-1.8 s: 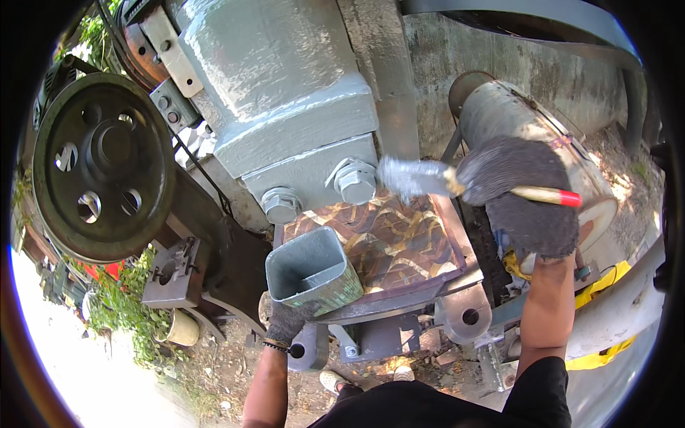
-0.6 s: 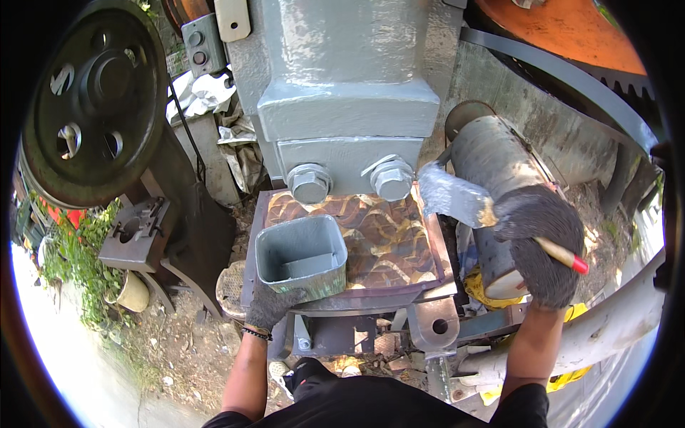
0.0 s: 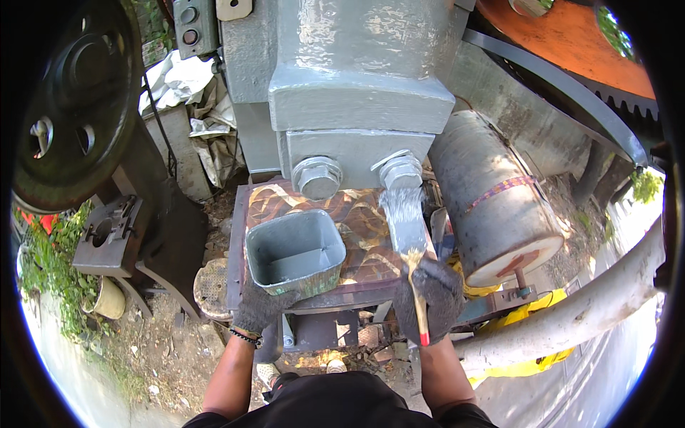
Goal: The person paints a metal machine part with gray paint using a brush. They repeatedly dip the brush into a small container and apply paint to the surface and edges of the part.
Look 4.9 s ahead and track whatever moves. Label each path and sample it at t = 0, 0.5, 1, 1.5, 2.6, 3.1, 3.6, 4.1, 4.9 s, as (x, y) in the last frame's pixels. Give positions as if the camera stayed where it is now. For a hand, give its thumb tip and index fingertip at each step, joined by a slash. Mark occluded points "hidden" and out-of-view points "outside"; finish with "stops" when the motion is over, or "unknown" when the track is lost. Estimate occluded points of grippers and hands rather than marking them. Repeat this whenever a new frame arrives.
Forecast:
paintbrush with red-tipped wooden handle: (413, 262) (397, 284) (424, 286) (412, 223) (355, 296) (347, 284) (339, 264) (324, 257) (358, 266)
left hand: (300, 293)/(266, 250) (301, 307)/(277, 253) (273, 310)/(259, 256) (254, 311)/(240, 262) (237, 315)/(232, 274) (228, 315)/(224, 272) (235, 323)/(224, 284) (245, 341)/(230, 308) (244, 327)/(230, 293)
right hand: (402, 279)/(417, 270) (386, 294)/(397, 291) (411, 302)/(428, 293) (416, 235)/(425, 218) (339, 324)/(357, 307) (326, 310)/(332, 293) (299, 299)/(290, 283) (309, 306)/(300, 287) (330, 323)/(319, 303)

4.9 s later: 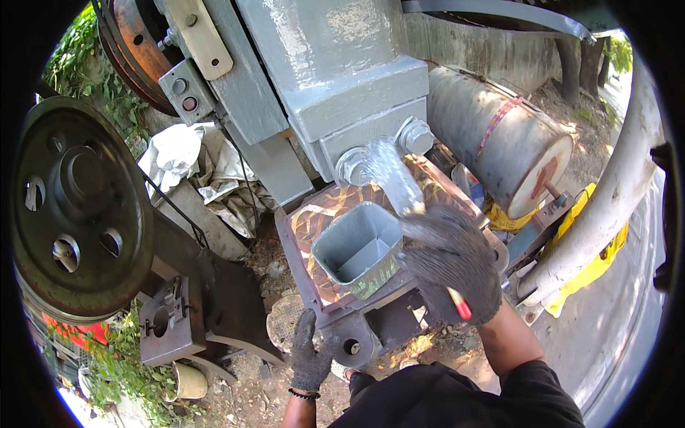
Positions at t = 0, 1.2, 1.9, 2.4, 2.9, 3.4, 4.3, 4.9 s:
paintbrush with red-tipped wooden handle: (417, 219) (459, 152) (359, 211) (442, 169) (523, 187) (345, 173) (358, 186) (350, 244)
left hand: (335, 339)/(311, 314) (333, 349)/(310, 325) (319, 334)/(294, 316) (310, 321)/(292, 301) (296, 293)/(290, 271) (300, 290)/(296, 267) (292, 280)/(293, 264) (289, 281)/(291, 266)
right hand: (416, 278)/(402, 262) (450, 176)/(448, 155) (373, 221)/(352, 200) (447, 177)/(464, 148) (510, 209)/(531, 168) (344, 192)/(340, 168) (346, 209)/(346, 194) (333, 280)/(324, 246)

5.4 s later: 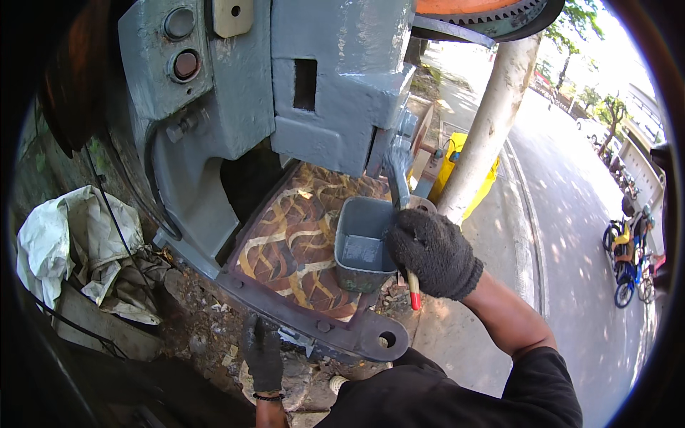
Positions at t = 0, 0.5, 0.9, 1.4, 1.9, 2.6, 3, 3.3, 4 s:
paintbrush with red-tipped wooden handle: (405, 219) (398, 236) (395, 231) (408, 238) (399, 227) (393, 217) (412, 210) (449, 169) (429, 138)
left hand: (272, 335)/(255, 317) (268, 336)/(250, 317) (271, 338)/(253, 320) (277, 344)/(258, 326) (275, 352)/(253, 331) (289, 354)/(266, 336) (306, 350)/(278, 340) (324, 360)/(290, 359) (348, 385)/(314, 390)
right hand: (401, 265)/(388, 235) (390, 276)/(378, 253) (388, 269)/(383, 253) (396, 262)/(397, 250) (398, 258)/(398, 247) (394, 252)/(393, 241) (418, 238)/(415, 227) (450, 183)/(451, 171) (428, 127)/(421, 126)

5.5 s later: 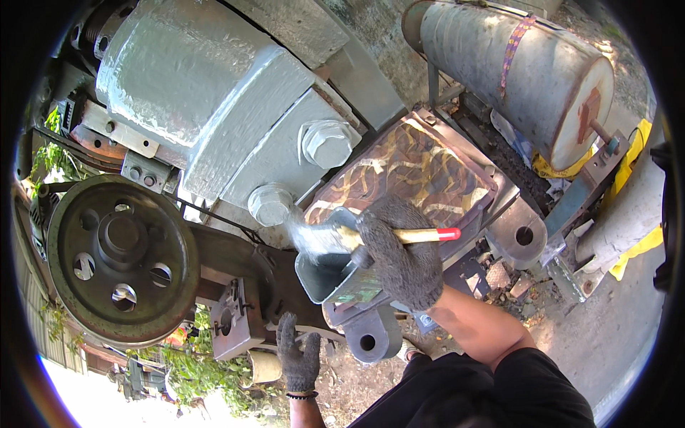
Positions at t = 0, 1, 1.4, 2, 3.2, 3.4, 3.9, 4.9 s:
paintbrush with red-tipped wooden handle: (366, 238) (367, 241) (337, 256) (344, 235) (386, 293) (352, 288) (363, 297) (359, 288)
small rectangular container of gray paint: (338, 272) (338, 272) (338, 272) (338, 272) (337, 265) (331, 271) (324, 275) (335, 287)
left hand: (317, 336)/(293, 317) (313, 335)/(291, 316) (315, 333)/(294, 313) (318, 335)/(297, 313) (369, 294)/(335, 258) (369, 292)/(331, 253) (374, 289)/(327, 245) (390, 309)/(347, 259)
right hand: (369, 216)/(360, 225) (360, 274)/(361, 245) (329, 286)/(334, 258) (354, 265)/(352, 244) (396, 311)/(392, 295) (366, 312)/(349, 307) (370, 315)/(361, 309) (359, 287)/(360, 279)

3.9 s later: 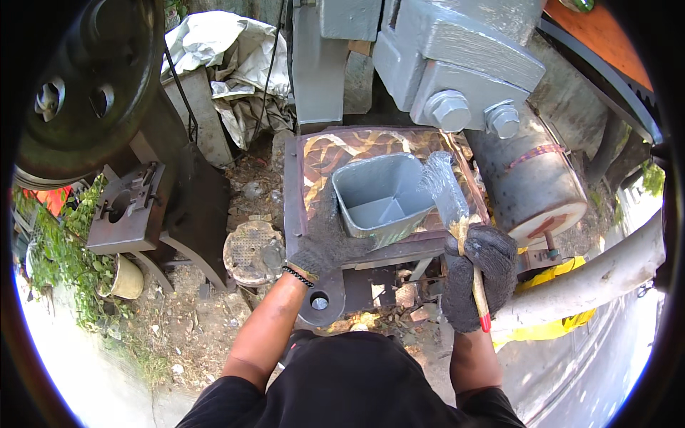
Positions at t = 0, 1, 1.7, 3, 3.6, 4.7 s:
paintbrush with red-tipped wooden handle: (462, 235) (438, 228) (418, 218) (510, 214) (510, 183) (477, 196)
small rectangular container of gray paint: (383, 200) (396, 218) (395, 223) (402, 200) (395, 198) (395, 198)
left hand: (378, 242)/(347, 175) (384, 268)/(369, 200) (381, 275)/(370, 202) (360, 243)/(341, 200) (312, 276)/(280, 237) (293, 263)/(272, 232)
right hand: (449, 256)/(461, 245) (442, 226)/(445, 220) (410, 216)/(416, 206) (512, 223)/(518, 216) (484, 198)/(511, 189) (462, 220)/(481, 203)

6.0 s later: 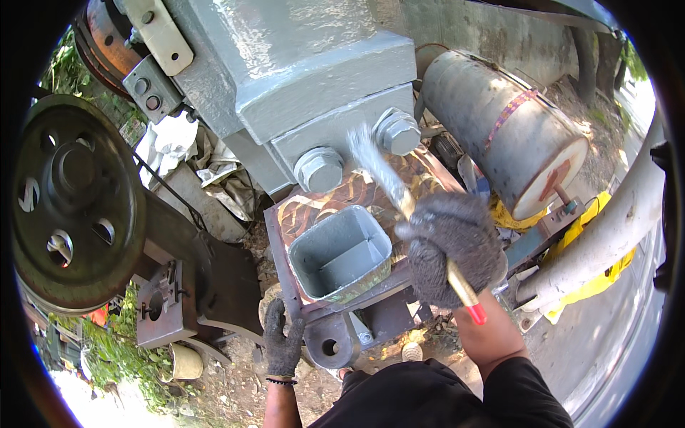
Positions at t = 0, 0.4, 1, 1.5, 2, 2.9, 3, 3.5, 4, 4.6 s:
paintbrush with red-tipped wooden handle: (412, 216) (409, 237) (411, 219) (407, 235) (397, 256) (435, 226) (439, 224) (454, 224) (417, 215) (389, 206)
small rectangular container of gray paint: (340, 256) (340, 256) (340, 256) (340, 256) (340, 256) (352, 261) (347, 257) (358, 236) (362, 219) (360, 216)
left hand: (299, 321)/(282, 304) (303, 322)/(284, 302) (295, 318)/(275, 301) (293, 325)/(273, 307) (346, 308)/(304, 256) (368, 305)/(324, 250) (364, 302)/(317, 247) (378, 278)/(323, 223) (381, 258)/(320, 201) (381, 255)/(323, 204)
right hand: (406, 240)/(404, 224) (402, 256)/(398, 249) (407, 238)/(406, 223) (398, 251)/(400, 237) (397, 269)/(398, 255) (436, 212)/(437, 212) (442, 220)/(445, 212) (448, 236)/(462, 222) (417, 247)/(418, 228) (391, 233)/(392, 218)

